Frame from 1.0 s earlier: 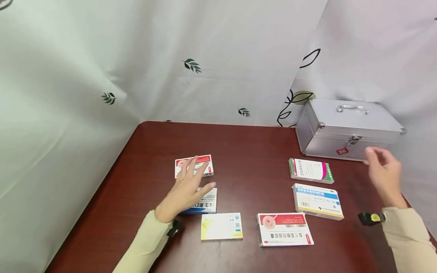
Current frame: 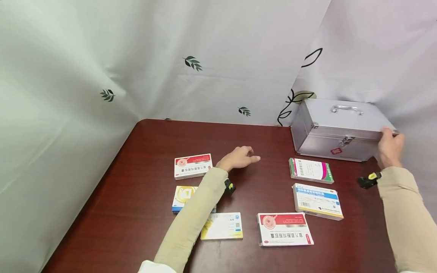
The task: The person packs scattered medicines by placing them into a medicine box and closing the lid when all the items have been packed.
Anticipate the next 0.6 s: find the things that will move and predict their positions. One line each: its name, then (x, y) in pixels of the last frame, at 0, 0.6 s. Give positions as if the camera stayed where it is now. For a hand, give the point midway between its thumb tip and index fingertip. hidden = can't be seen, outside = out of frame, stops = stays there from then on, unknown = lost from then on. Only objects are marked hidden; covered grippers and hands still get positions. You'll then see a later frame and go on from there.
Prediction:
silver metal medicine case: (343, 130) (303, 127)
left hand: (254, 156) (255, 132)
right hand: (388, 128) (342, 125)

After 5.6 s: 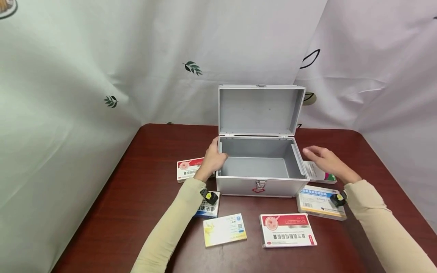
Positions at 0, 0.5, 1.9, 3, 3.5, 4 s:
green, pink and white medicine box: (318, 173) (314, 171) (331, 152) (284, 151) (253, 161) (238, 167)
right hand: (304, 151) (306, 174) (321, 148) (274, 148) (243, 158) (229, 162)

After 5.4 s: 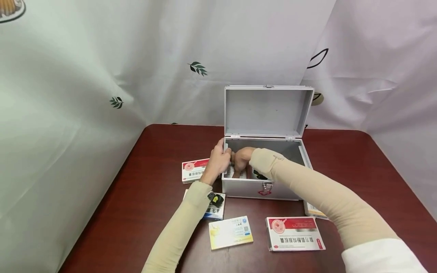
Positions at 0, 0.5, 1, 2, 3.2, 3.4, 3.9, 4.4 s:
blue, orange and white medicine box: (315, 211) (315, 211) (315, 211) (315, 211) (333, 198) (340, 191) (340, 180) (332, 166)
right hand: (231, 170) (230, 164) (254, 155) (321, 191) (325, 194) (330, 182) (333, 165) (320, 150)

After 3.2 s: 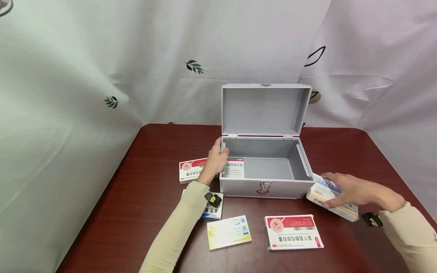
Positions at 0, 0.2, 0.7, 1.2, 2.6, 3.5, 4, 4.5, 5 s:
blue, orange and white medicine box: (332, 197) (339, 190) (339, 179) (330, 165) (262, 171) (258, 171) stops
right hand: (323, 192) (327, 181) (331, 163) (317, 149) (249, 166) (247, 173) (247, 160) (268, 214) (282, 239)

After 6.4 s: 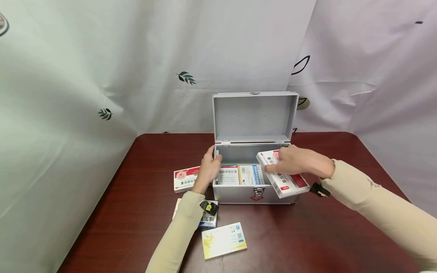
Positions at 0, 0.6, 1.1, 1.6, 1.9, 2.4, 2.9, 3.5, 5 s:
red and white medicine box: (283, 173) (275, 168) (274, 175) stops
right hand: (272, 173) (264, 161) (264, 171) (264, 177) (265, 177) (263, 177) (262, 153) (296, 147) (292, 154)

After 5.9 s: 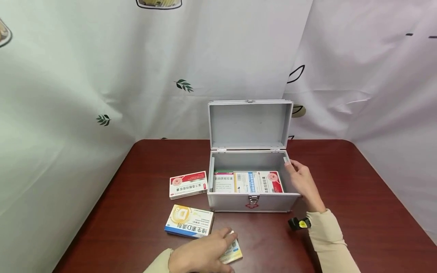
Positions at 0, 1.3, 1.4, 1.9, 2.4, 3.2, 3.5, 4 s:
red and white medicine box: (188, 184) (188, 187) (186, 187) (184, 168) (212, 165) (231, 175) (226, 178) (225, 179)
left hand: (233, 255) (183, 188) (180, 187) (177, 170) (211, 168) (235, 180) (232, 187) (232, 181)

